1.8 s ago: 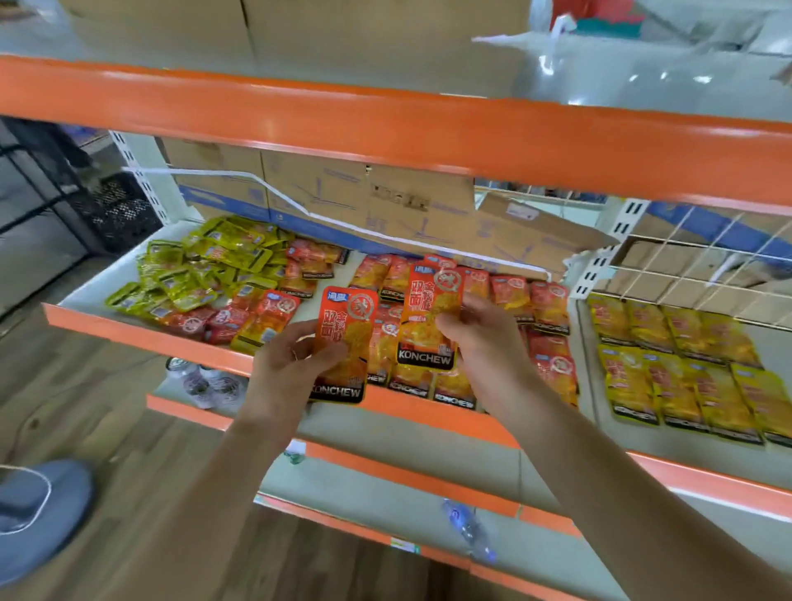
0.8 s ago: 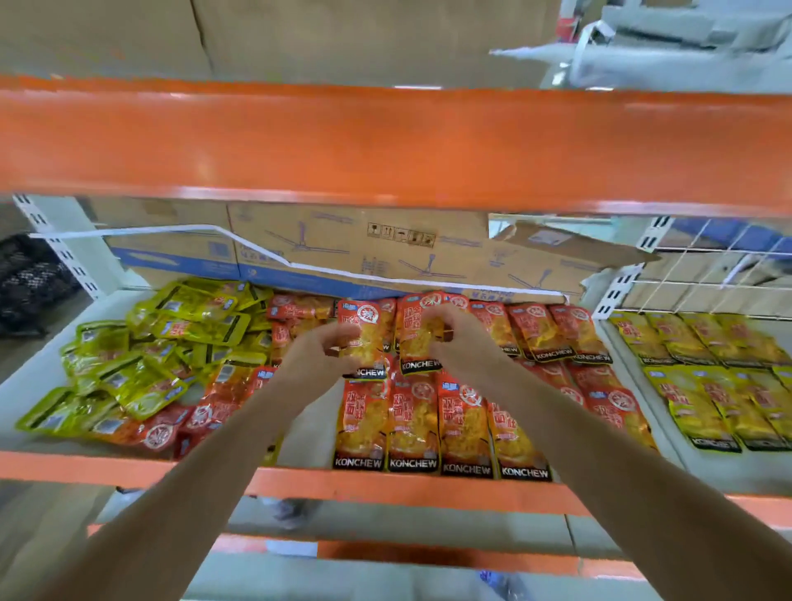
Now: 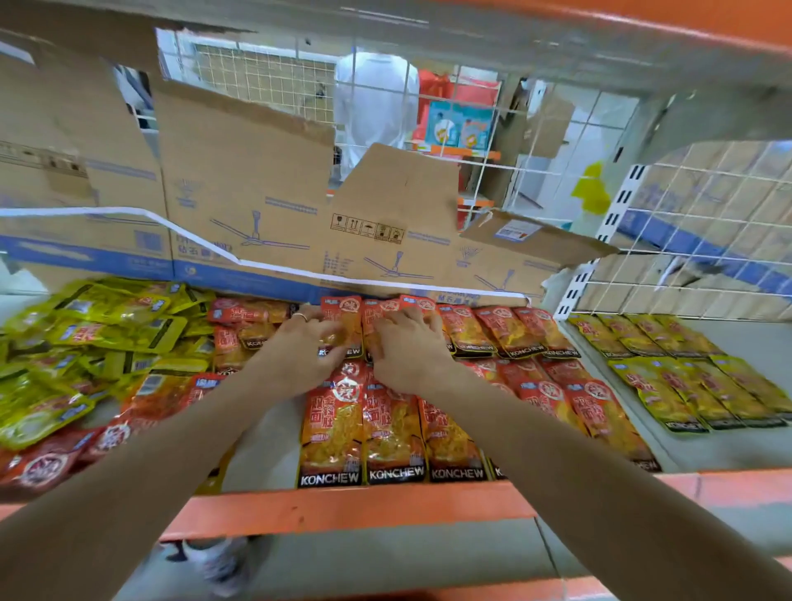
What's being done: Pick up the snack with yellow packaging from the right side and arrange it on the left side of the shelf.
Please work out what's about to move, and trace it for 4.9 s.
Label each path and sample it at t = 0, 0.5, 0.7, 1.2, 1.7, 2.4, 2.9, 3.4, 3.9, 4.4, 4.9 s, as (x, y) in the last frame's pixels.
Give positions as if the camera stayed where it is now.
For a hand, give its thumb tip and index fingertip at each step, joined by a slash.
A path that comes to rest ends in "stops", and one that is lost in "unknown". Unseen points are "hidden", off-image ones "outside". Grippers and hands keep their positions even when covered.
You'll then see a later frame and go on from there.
yellow KONCHEW snack packet: hidden hidden hidden hidden hidden (21, 396) outside (53, 378) (406, 306) outside outside
yellow KONCHEW snack packet: hidden hidden hidden hidden hidden (107, 300) (135, 285) (214, 315) (502, 296) outside outside
left hand: (346, 346)/(342, 325) (337, 340)/(334, 318) (291, 341)/(288, 303) (37, 399)/(7, 356) (62, 437)/(41, 369) outside/(15, 397) outside (46, 363)/(33, 388) (393, 291)/(405, 297) outside outside
right hand: (374, 353)/(378, 335) (377, 337)/(378, 299) (323, 317)/(326, 268) (114, 353)/(114, 300) (113, 366)/(143, 318) (94, 360)/(115, 334) (135, 256)/(163, 273) (205, 294)/(204, 301) (506, 261)/(490, 281) outside outside

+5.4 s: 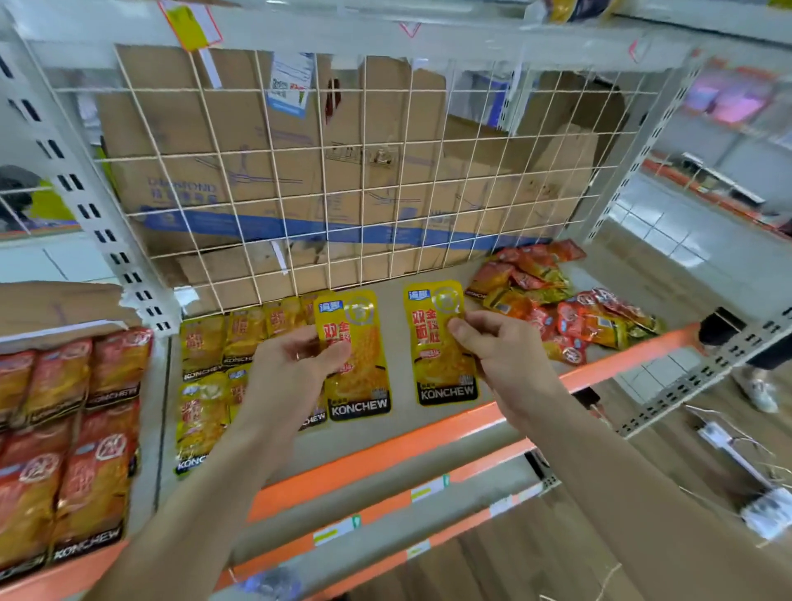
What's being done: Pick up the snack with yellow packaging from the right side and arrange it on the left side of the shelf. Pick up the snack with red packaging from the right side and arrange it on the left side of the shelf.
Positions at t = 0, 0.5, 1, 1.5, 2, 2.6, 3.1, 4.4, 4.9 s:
yellow KONCHEW snack packet: (351, 354) (357, 291) (355, 299) (357, 312) stops
yellow KONCHEW snack packet: (439, 342) (430, 286) (402, 291) (389, 303) stops
red KONCHEW snack packet: hidden hidden (489, 281) (489, 281) (489, 281) (489, 281) (493, 278) (439, 271) (366, 321)
red KONCHEW snack packet: hidden hidden hidden hidden hidden hidden (529, 254) (500, 261) (436, 297)
left hand: (351, 342)/(359, 333) (358, 282)/(363, 276) (351, 289)/(348, 291) (359, 299)/(335, 307) (369, 322)/(353, 312) (402, 311)/(377, 291) (503, 277)/(480, 261) (450, 263)/(441, 253) (372, 311)/(367, 302)
right hand: (447, 323)/(441, 325) (438, 272)/(431, 270) (407, 280)/(405, 288) (396, 287)/(399, 293) (382, 316)/(373, 286) (418, 295)/(413, 263) (531, 266)/(533, 242) (509, 262)/(507, 259) (444, 307)/(440, 295)

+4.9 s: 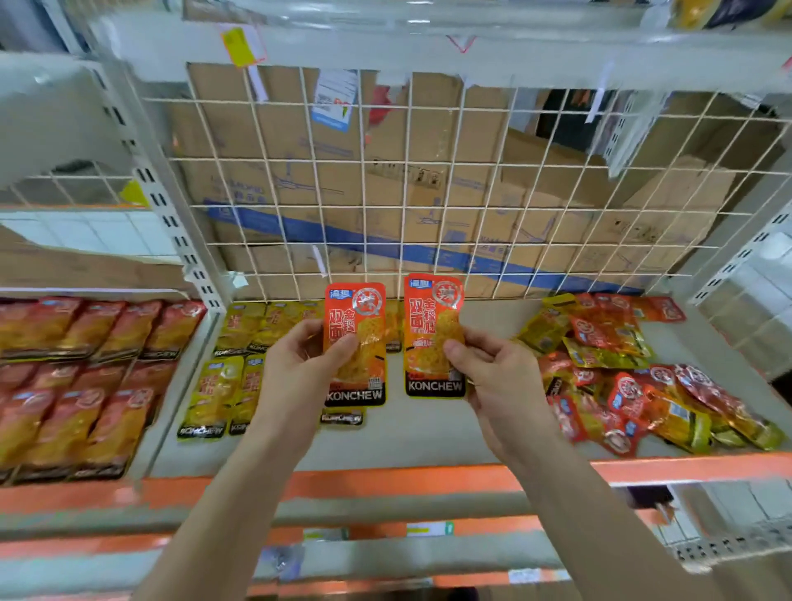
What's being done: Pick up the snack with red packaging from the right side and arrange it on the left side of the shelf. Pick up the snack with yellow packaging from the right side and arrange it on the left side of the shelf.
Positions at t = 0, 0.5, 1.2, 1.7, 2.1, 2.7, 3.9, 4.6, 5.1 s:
red KONCHEW snack packet: (355, 344) (212, 419) outside outside outside outside (53, 339) (69, 327) (56, 327)
red KONCHEW snack packet: (434, 336) (275, 432) (47, 482) outside outside outside (95, 341) (95, 330) (90, 331)
left hand: (356, 337)/(352, 326) (218, 407)/(207, 392) outside outside outside outside (93, 330)/(107, 312) (131, 352)/(143, 321) (117, 346)/(138, 318)
right hand: (441, 349)/(438, 335) (324, 420)/(321, 401) (160, 433)/(145, 433) outside outside outside (154, 331)/(173, 319) (152, 346)/(159, 331) (148, 345)/(155, 317)

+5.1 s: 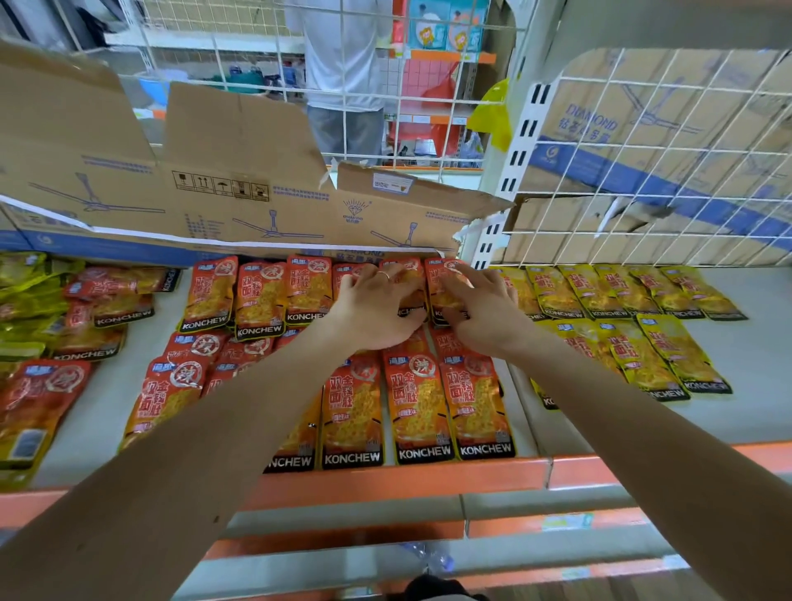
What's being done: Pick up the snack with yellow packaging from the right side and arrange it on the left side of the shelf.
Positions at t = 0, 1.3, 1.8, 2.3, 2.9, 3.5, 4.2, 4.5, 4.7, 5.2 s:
left hand: (423, 309)/(421, 280) outside outside outside outside outside outside outside outside outside
right hand: (450, 308)/(440, 278) outside outside outside outside outside outside outside outside outside

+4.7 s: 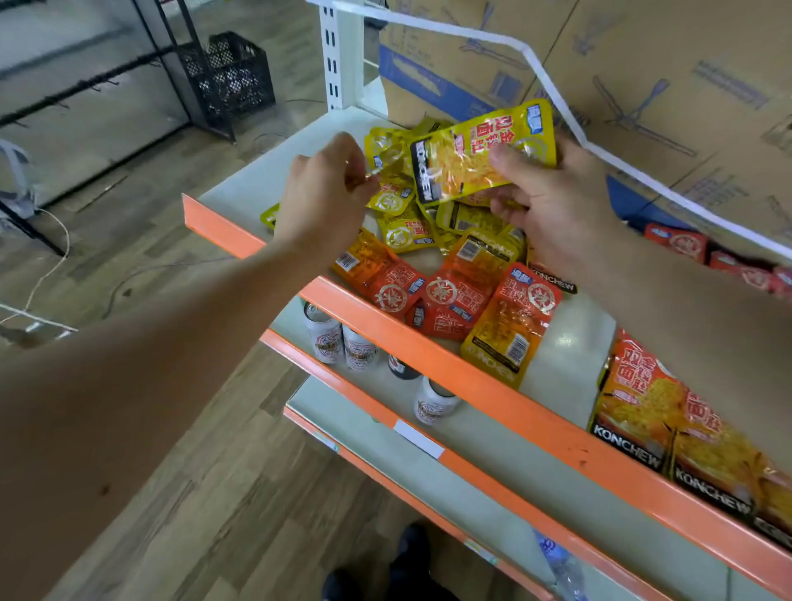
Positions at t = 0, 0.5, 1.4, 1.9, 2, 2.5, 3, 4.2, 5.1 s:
yellow KONCHEW snack packet: (381, 166) (387, 218) outside outside hidden hidden hidden outside outside
yellow KONCHEW snack packet: (483, 152) (530, 221) hidden hidden hidden hidden hidden outside outside
left hand: (373, 180)/(361, 176) (388, 175)/(389, 206) outside outside unknown
right hand: (487, 151)/(494, 146) (528, 182)/(503, 179) unknown

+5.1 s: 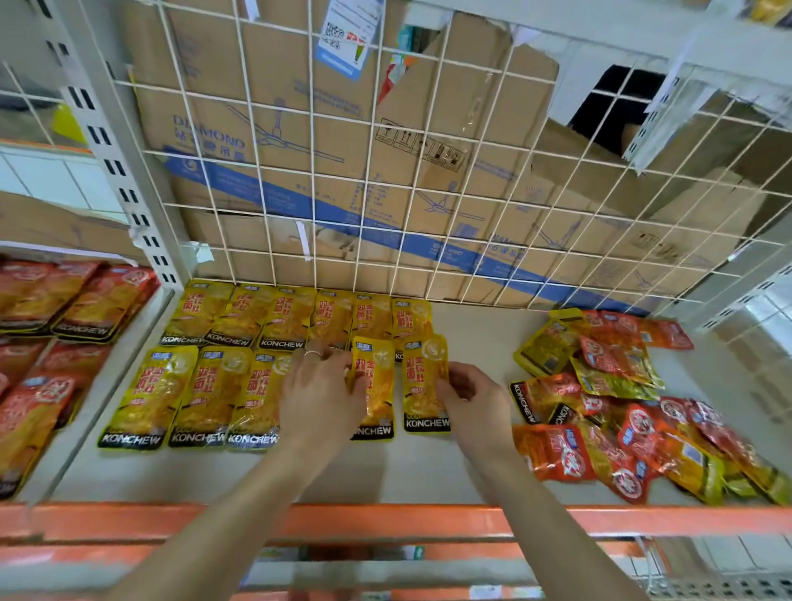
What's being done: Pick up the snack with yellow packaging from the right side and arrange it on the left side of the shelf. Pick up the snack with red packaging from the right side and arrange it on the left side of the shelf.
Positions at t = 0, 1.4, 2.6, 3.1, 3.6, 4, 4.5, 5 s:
yellow KONCHEW snack packet: (426, 384) (412, 375) (414, 368) (416, 381) (416, 381) (416, 381) (416, 381) hidden
left hand: (359, 379)/(349, 372) (373, 431)/(370, 384) (304, 439)/(310, 397) (213, 443)/(214, 387) (212, 433)/(216, 386) (354, 393)/(357, 341) (562, 417)/(558, 377) (694, 416)/(682, 371)
right hand: (439, 379)/(439, 369) (400, 404)/(398, 374) (366, 431)/(363, 387) (321, 454)/(314, 398) (318, 449)/(306, 400) (411, 390)/(421, 342) (644, 426)/(668, 386) (757, 450)/(774, 409)

